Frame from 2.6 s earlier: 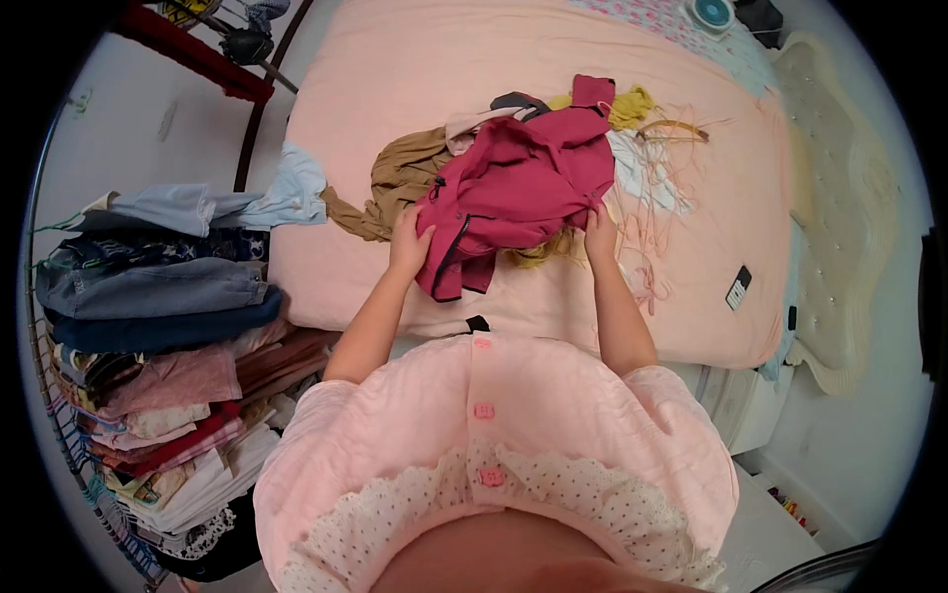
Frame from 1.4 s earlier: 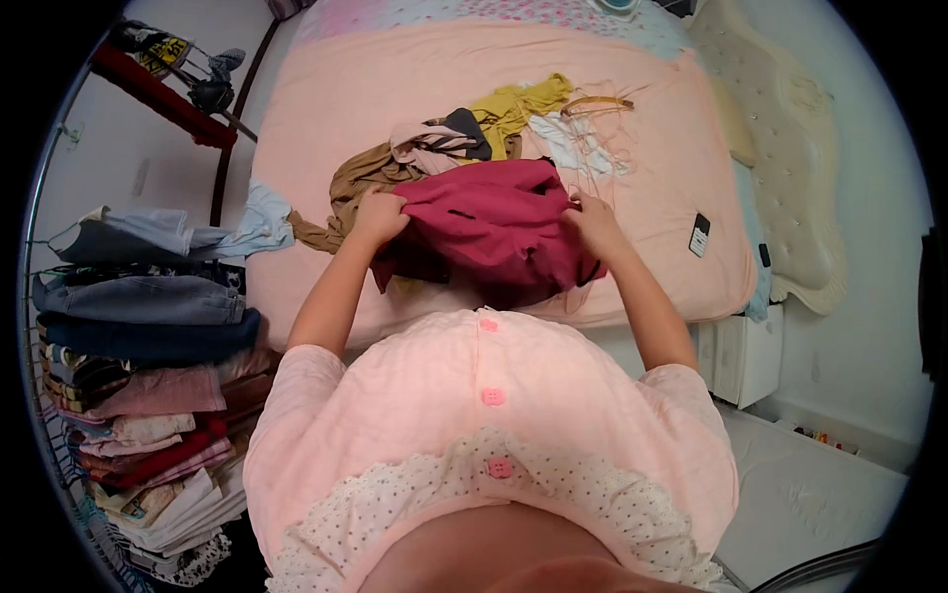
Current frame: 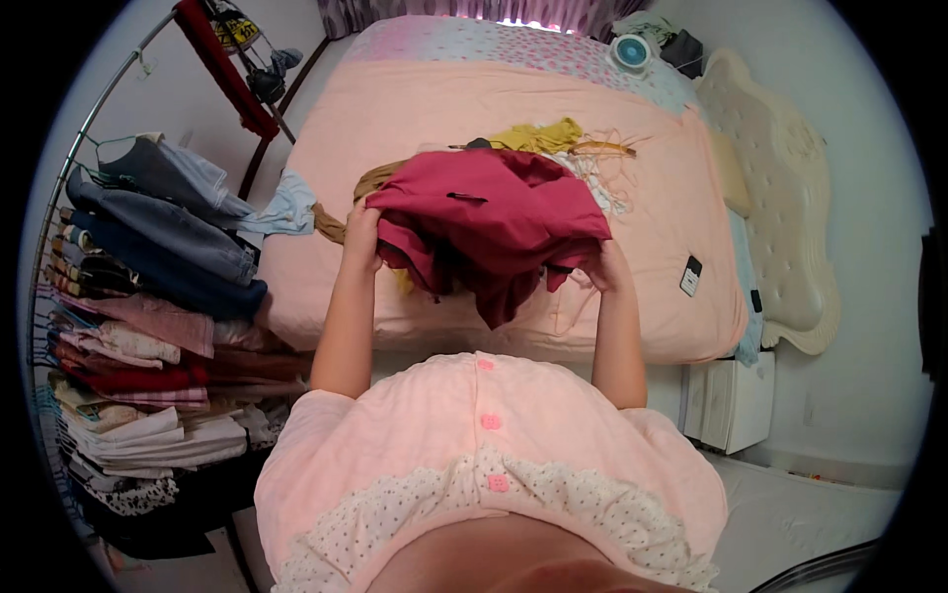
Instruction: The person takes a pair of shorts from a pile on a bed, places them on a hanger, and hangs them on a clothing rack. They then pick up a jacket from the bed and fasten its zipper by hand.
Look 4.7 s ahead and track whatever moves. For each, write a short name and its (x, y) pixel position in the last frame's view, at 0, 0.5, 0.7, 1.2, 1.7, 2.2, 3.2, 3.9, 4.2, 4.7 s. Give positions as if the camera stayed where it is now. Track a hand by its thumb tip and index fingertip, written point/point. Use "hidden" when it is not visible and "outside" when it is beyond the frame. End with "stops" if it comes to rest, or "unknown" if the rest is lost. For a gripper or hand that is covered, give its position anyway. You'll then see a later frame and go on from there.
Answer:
magenta zip-up jacket: (489, 222) (454, 224) (453, 203) (461, 192) (459, 215) (463, 205) (460, 207) (460, 179) (457, 179) (453, 175)
left hand: (386, 198)/(395, 189) (358, 191)/(357, 183) (373, 152)/(373, 145) (425, 208)/(421, 205) (431, 285)/(428, 300) (420, 269)/(429, 271) (355, 270)/(359, 267) (467, 215)/(478, 224) (458, 221)/(459, 228) (451, 195)/(453, 200)
right hand: (592, 222)/(572, 219) (552, 195)/(538, 190) (536, 153)/(528, 147) (520, 213)/(519, 215) (537, 297)/(538, 305) (538, 293)/(531, 295) (569, 283)/(570, 282) (482, 247)/(485, 220) (472, 230)/(477, 231) (472, 198)/(469, 199)

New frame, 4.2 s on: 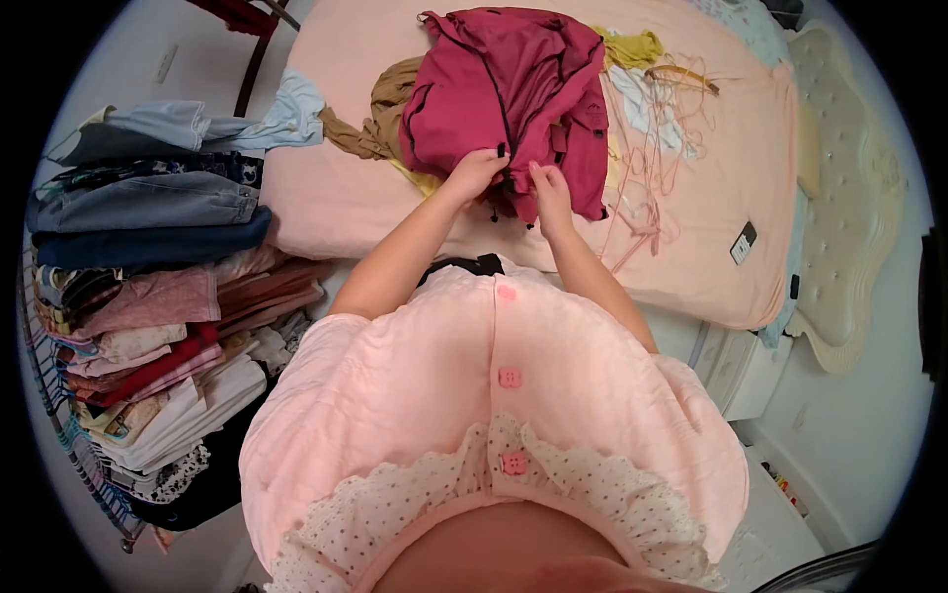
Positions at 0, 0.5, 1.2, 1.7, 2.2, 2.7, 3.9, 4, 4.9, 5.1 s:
left hand: (505, 156)/(505, 166) (500, 128)/(501, 131) (484, 131)/(488, 133) (483, 128)/(479, 138) (484, 137)/(477, 149) (484, 130)/(479, 154) (497, 158)/(494, 156) (497, 152)/(492, 157) (510, 124)/(508, 128) (518, 113)/(519, 119)
right hand: (523, 172)/(528, 170) (527, 132)/(523, 130) (510, 120)/(505, 120) (522, 118)/(522, 115) (514, 122)/(510, 122) (536, 119)/(530, 119) (536, 121)/(532, 122) (538, 118)/(533, 118) (536, 120)/(540, 129) (523, 133)/(527, 142)

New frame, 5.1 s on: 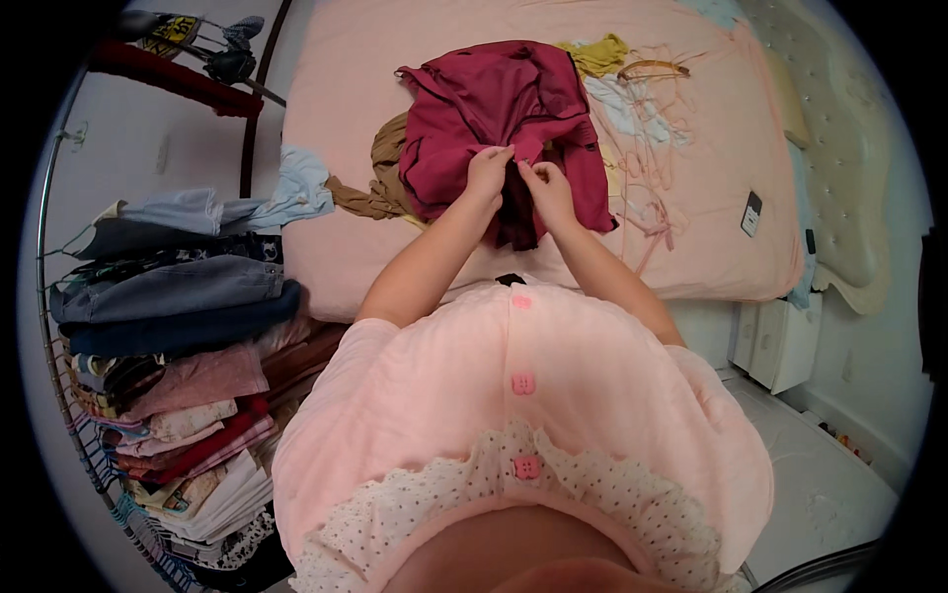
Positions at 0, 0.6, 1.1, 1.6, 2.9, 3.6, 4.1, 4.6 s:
left hand: (512, 148)/(514, 153) (521, 155)/(522, 163) (522, 160)/(529, 167) (511, 181)/(521, 174) (481, 167)/(481, 172) (493, 158)/(490, 164) (502, 165)/(496, 176) (503, 169)/(497, 179)
right hand: (521, 166)/(527, 173) (525, 179)/(522, 187) (529, 177)/(526, 175) (532, 183)/(523, 182) (513, 165)/(510, 164) (512, 174)/(508, 171) stops

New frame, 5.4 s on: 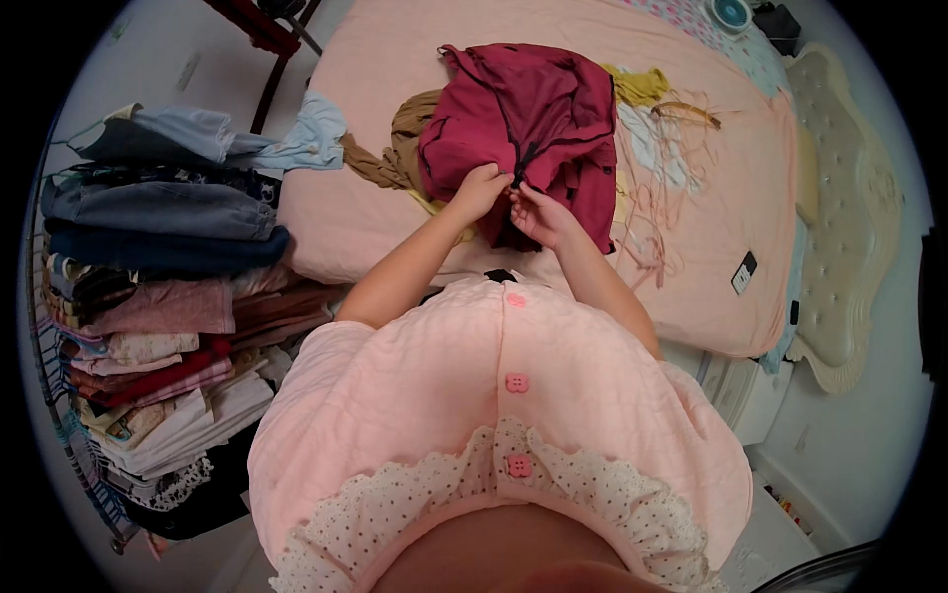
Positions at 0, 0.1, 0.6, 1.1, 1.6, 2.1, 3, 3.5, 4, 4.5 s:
magenta zip-up jacket: (520, 130) (518, 131) (520, 137) (512, 142) stops
left hand: (511, 179)/(505, 186) (507, 177)/(500, 187) (508, 200)/(510, 203) (489, 211)/(493, 214) (478, 208)/(483, 210) (478, 203)/(481, 207) (486, 199)/(486, 197) (473, 193)/(462, 199) (476, 194)/(478, 200) (478, 194)/(480, 196)
right hand: (526, 185)/(519, 194) (520, 189)/(519, 202) (535, 180)/(551, 163) (510, 203)/(508, 202) (499, 197)/(498, 195) (492, 196)/(491, 196) (504, 190)/(495, 196) (487, 194)/(494, 193) (493, 195)/(500, 190) (488, 219)/(491, 200)

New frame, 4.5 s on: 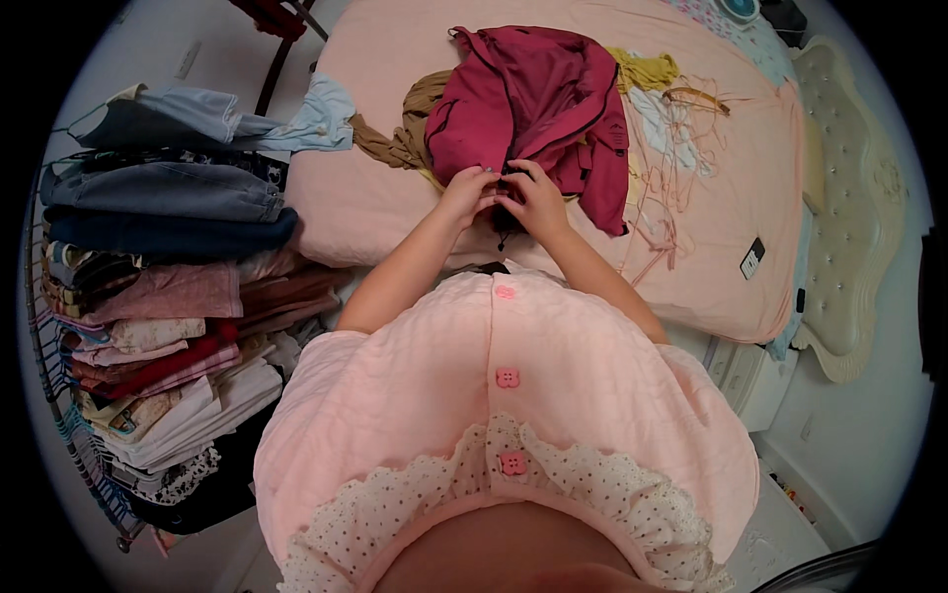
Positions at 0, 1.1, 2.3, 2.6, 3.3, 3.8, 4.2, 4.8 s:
magenta zip-up jacket: (527, 117) (528, 118) (528, 122) (528, 122) (530, 122) (543, 131) (538, 126) (549, 120)
left hand: (497, 171)/(498, 174) (505, 176)/(505, 184) (515, 177)/(514, 188) (517, 168)/(513, 180) (545, 182)/(544, 193) (528, 203)/(526, 194) (512, 184)/(512, 185) (560, 165)/(546, 171)
right hand: (508, 196)/(510, 177) (519, 189)/(523, 178) (522, 194)/(524, 187) (523, 189)/(527, 188) (550, 200)/(545, 191) (606, 222)/(608, 214) (597, 216)/(597, 205) (562, 186)/(566, 179)

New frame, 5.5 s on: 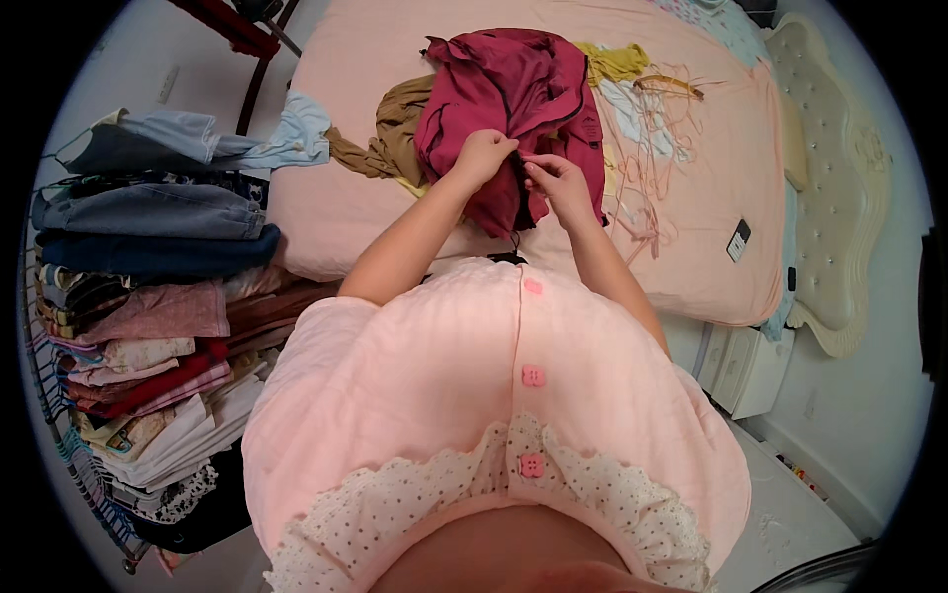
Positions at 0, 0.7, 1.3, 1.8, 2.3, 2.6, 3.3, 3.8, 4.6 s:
left hand: (515, 142)/(507, 154) (515, 135)/(509, 143) (514, 139)/(517, 148) (520, 143)/(526, 137) (514, 130)/(521, 128) (496, 132)/(511, 153) (489, 101)/(493, 105) (520, 116)/(520, 110) (529, 127)/(529, 121)
right hand: (529, 168)/(525, 161) (520, 162)/(523, 165) (537, 157)/(533, 161) (527, 156)/(525, 147) (531, 133)/(530, 133) (557, 106)/(554, 105) (558, 125)/(554, 122) (548, 137)/(544, 131) (542, 140)/(538, 133)

